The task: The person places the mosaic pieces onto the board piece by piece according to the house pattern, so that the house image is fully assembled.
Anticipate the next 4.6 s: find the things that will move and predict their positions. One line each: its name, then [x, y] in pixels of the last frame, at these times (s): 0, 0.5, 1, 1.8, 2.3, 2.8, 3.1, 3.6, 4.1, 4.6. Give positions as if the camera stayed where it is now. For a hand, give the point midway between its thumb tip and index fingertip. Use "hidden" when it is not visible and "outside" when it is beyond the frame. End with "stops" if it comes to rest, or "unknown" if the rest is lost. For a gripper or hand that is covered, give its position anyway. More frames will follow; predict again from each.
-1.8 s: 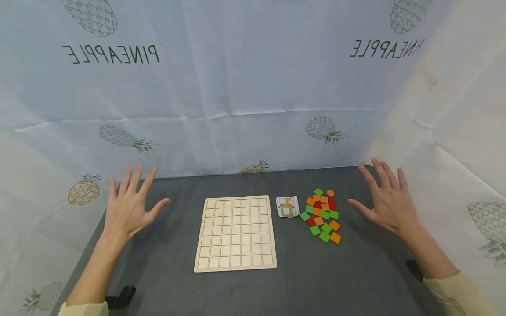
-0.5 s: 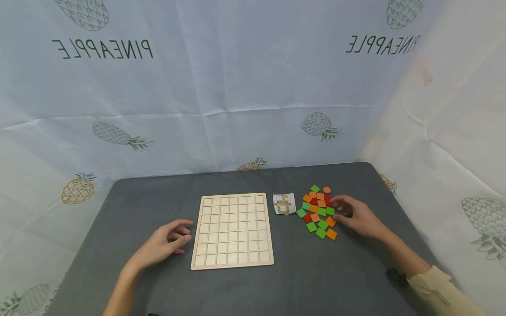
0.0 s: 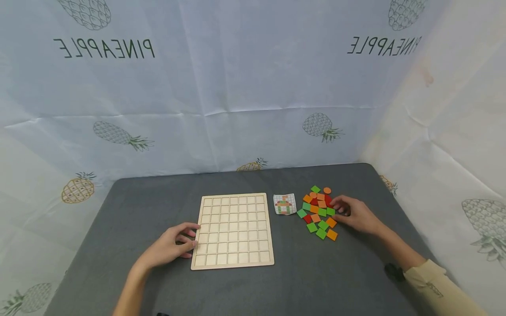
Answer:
green square tile: [330, 212] [327, 207] [305, 203] [257, 210] [225, 223] [213, 235] stops
right hand: [334, 214] [330, 209] [307, 206] [257, 214] [223, 226] [210, 238] [208, 240] [215, 237] [240, 222] [277, 203]

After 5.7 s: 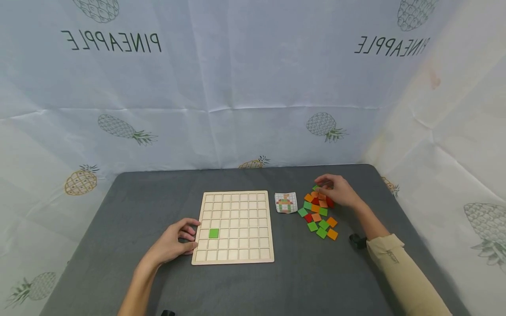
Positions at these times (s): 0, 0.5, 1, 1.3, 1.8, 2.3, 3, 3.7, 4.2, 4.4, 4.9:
green square tile: [316, 188] [317, 188] [317, 187] [317, 185] [302, 187] [271, 201] [235, 221] [212, 241] stops
right hand: [318, 188] [318, 189] [319, 188] [320, 186] [303, 189] [271, 205] [234, 224] [209, 245] [209, 250] [211, 248] [212, 245]

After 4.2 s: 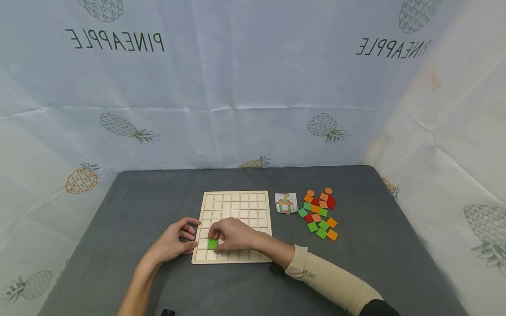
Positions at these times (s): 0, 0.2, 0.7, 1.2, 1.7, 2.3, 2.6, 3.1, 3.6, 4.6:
green square tile: [323, 212] [323, 212] [323, 212] [323, 212] [323, 212] [323, 212] [323, 212] [323, 212] [323, 212] [305, 209]
right hand: [209, 249] [211, 248] [212, 244] [223, 233] [254, 218] [299, 210] [313, 209] [323, 213] [324, 214] [305, 212]

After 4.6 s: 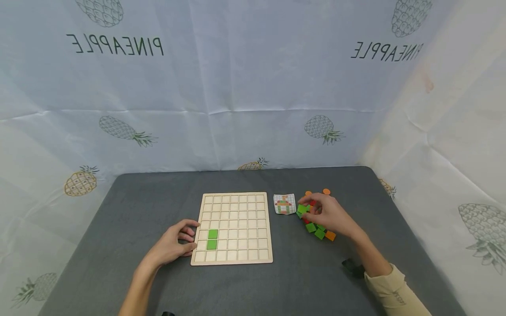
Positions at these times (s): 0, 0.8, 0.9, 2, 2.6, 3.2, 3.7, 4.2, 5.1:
green square tile: [303, 209] [253, 214] [246, 216] [211, 252] stops
right hand: [303, 213] [251, 219] [244, 220] [208, 259] [210, 259] [232, 246] [261, 235] [294, 231] [316, 223]

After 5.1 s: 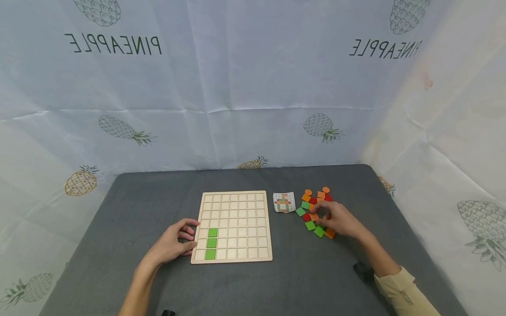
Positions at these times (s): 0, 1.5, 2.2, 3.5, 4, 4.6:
salmon square tile: [314, 217] [307, 216] [269, 221] [220, 251] stops
right hand: [315, 221] [307, 219] [268, 225] [215, 256] [217, 260] [228, 252]

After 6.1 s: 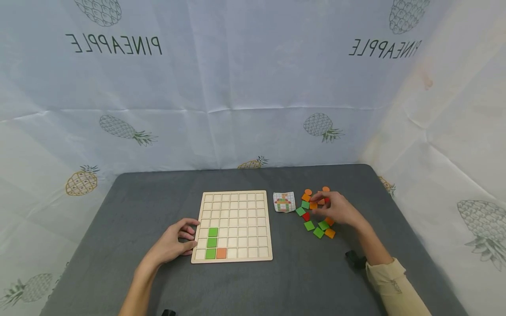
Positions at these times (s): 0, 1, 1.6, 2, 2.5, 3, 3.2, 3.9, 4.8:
orange square tile: [313, 206] [313, 207] [313, 206] [300, 208] [278, 211] [253, 223] [245, 230] [231, 251] [231, 253]
right hand: [313, 210] [315, 211] [314, 209] [301, 211] [278, 216] [252, 227] [243, 235] [229, 256] [240, 247]

